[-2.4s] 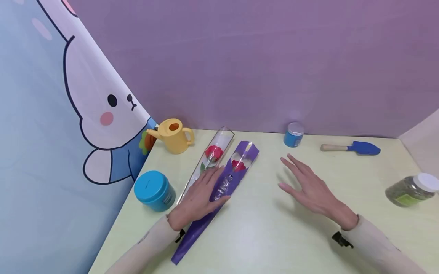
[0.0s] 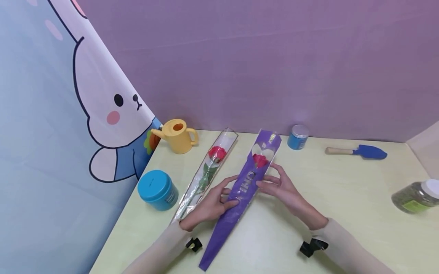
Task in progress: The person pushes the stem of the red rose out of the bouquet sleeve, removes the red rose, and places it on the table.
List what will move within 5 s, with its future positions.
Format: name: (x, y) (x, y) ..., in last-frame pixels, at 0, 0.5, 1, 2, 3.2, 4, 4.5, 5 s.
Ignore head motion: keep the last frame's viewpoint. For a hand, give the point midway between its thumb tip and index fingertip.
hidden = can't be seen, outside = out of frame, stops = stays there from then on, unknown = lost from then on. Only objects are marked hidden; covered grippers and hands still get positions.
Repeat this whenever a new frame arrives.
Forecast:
purple flower sleeve: (244, 192) (258, 192) (265, 193) (283, 171) (276, 179) (273, 183) (275, 181) (279, 176)
red rose with bare stem: (259, 161) (275, 158) (282, 158) (303, 140) (296, 143) (289, 141) (294, 138) (301, 132)
left hand: (237, 190) (252, 188) (260, 190) (262, 204) (264, 210) (266, 209) (266, 213) (266, 216)
right hand: (264, 172) (271, 170) (277, 168) (296, 150) (285, 162) (279, 165) (284, 160) (290, 154)

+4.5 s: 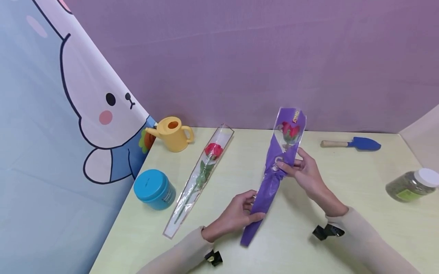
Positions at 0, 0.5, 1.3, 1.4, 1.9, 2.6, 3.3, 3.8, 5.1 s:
purple flower sleeve: (272, 177) (276, 172) (276, 174) (276, 176) (278, 178) (277, 183) (273, 186) (273, 187) (276, 179)
red rose with bare stem: (290, 133) (297, 127) (298, 127) (298, 129) (300, 131) (298, 137) (287, 124) (289, 121) (309, 106)
left hand: (264, 209) (264, 211) (267, 195) (268, 196) (268, 199) (269, 202) (269, 196) (270, 198) (269, 174)
right hand: (281, 155) (286, 149) (287, 150) (290, 148) (299, 142) (294, 149) (281, 163) (280, 159) (295, 142)

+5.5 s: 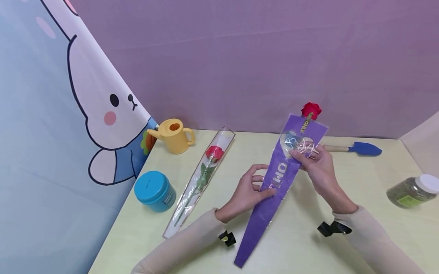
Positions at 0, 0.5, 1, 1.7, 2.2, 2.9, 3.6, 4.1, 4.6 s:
purple flower sleeve: (276, 183) (274, 183) (275, 186) (275, 187) (275, 191) (276, 197) (276, 193) (278, 190) (275, 187)
red rose with bare stem: (311, 113) (312, 116) (314, 119) (312, 119) (303, 120) (298, 121) (305, 111) (312, 104) (313, 101)
left hand: (272, 180) (270, 181) (270, 185) (271, 186) (272, 186) (276, 189) (275, 192) stops
right hand: (296, 147) (300, 147) (303, 145) (298, 149) (289, 156) (286, 161) (291, 149) (298, 142) (297, 140)

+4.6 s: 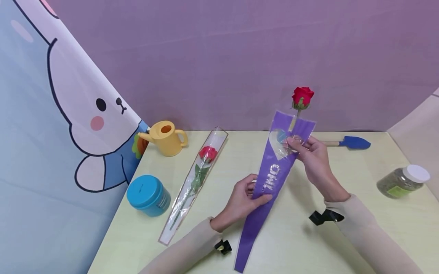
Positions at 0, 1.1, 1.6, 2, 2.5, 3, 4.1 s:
purple flower sleeve: (269, 185) (267, 186) (265, 191) (260, 195) (248, 197) (240, 200) (241, 201)
red rose with bare stem: (302, 99) (318, 111) (323, 115) (341, 107) (388, 84) (418, 83) (348, 150)
left hand: (268, 191) (263, 195) (263, 200) (257, 204) (243, 205) (236, 207) (238, 201)
right hand: (289, 138) (313, 126) (313, 129) (328, 123) (368, 104) (400, 107) (352, 166)

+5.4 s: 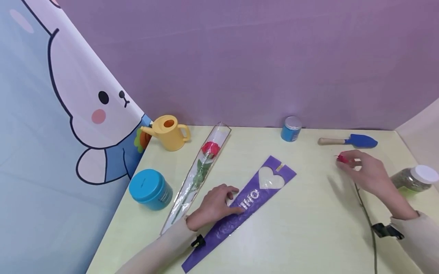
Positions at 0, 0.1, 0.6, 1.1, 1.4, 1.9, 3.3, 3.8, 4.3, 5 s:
purple flower sleeve: (244, 206) (236, 220) stops
clear and white flower sleeve: (196, 178) (196, 178) (196, 178) (199, 173) (198, 174) (201, 181) (251, 171) (270, 148) (275, 146) (279, 149)
red rose with green leaves: (210, 151) (210, 151) (210, 151) (210, 151) (210, 151) (214, 152) (263, 138) (287, 115) (291, 111) (293, 116)
left hand: (239, 201) (238, 198) (208, 169) (197, 166) (197, 168) (193, 169) (240, 172) (246, 187) (249, 185) (249, 189)
right hand: (338, 160) (328, 159) (271, 165) (225, 169) (215, 169) (216, 167) (255, 153) (276, 132) (280, 128) (284, 128)

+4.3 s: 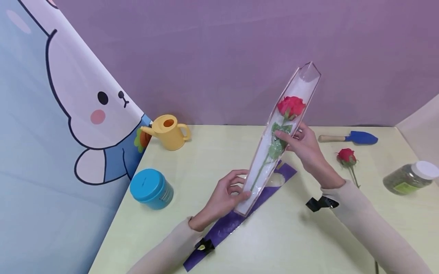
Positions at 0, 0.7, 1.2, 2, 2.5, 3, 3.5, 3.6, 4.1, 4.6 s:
clear and white flower sleeve: (274, 144) (277, 147) (272, 152) (260, 161) (273, 154) (280, 147) (271, 156) (270, 158) (271, 164) (274, 170)
red rose with green leaves: (291, 109) (293, 114) (287, 117) (274, 116) (299, 104) (304, 96) (295, 103) (294, 104) (293, 110) (297, 115)
left hand: (249, 184) (250, 188) (250, 190) (247, 186) (249, 189) (252, 183) (256, 169) (256, 169) (257, 173) (261, 178)
right hand: (279, 126) (283, 126) (277, 133) (262, 150) (276, 138) (280, 133) (275, 138) (276, 138) (284, 131) (294, 125)

